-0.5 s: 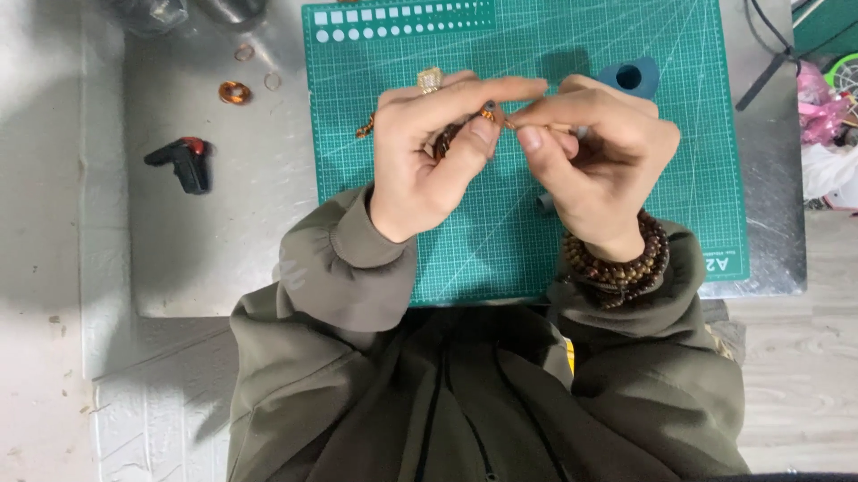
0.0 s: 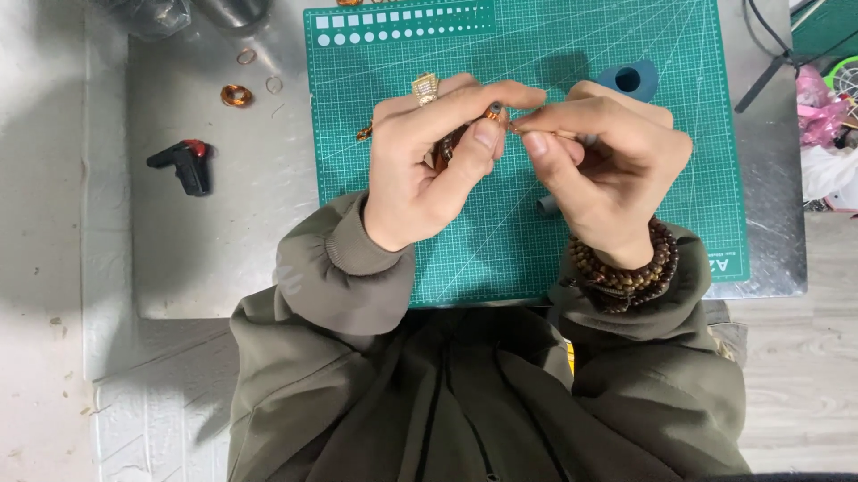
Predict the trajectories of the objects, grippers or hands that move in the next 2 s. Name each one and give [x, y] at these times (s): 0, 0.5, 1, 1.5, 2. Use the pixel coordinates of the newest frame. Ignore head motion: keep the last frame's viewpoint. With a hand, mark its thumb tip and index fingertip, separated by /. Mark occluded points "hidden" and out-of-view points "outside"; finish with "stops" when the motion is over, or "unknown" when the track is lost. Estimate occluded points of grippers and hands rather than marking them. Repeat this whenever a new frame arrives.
copper wire-wrapped bead piece: [469, 131] [473, 132] [465, 157] [465, 164] [465, 166]
thin wooden pick: [558, 134] [510, 102] hidden hidden hidden
left hand: [494, 134]/[526, 96] [481, 104]/[512, 75] [470, 142]/[488, 136] [471, 154]/[489, 141] [469, 157]/[487, 145]
right hand: [530, 133]/[522, 127] [512, 106]/[503, 104] [596, 457]/[604, 445] outside [515, 161]/[495, 161]

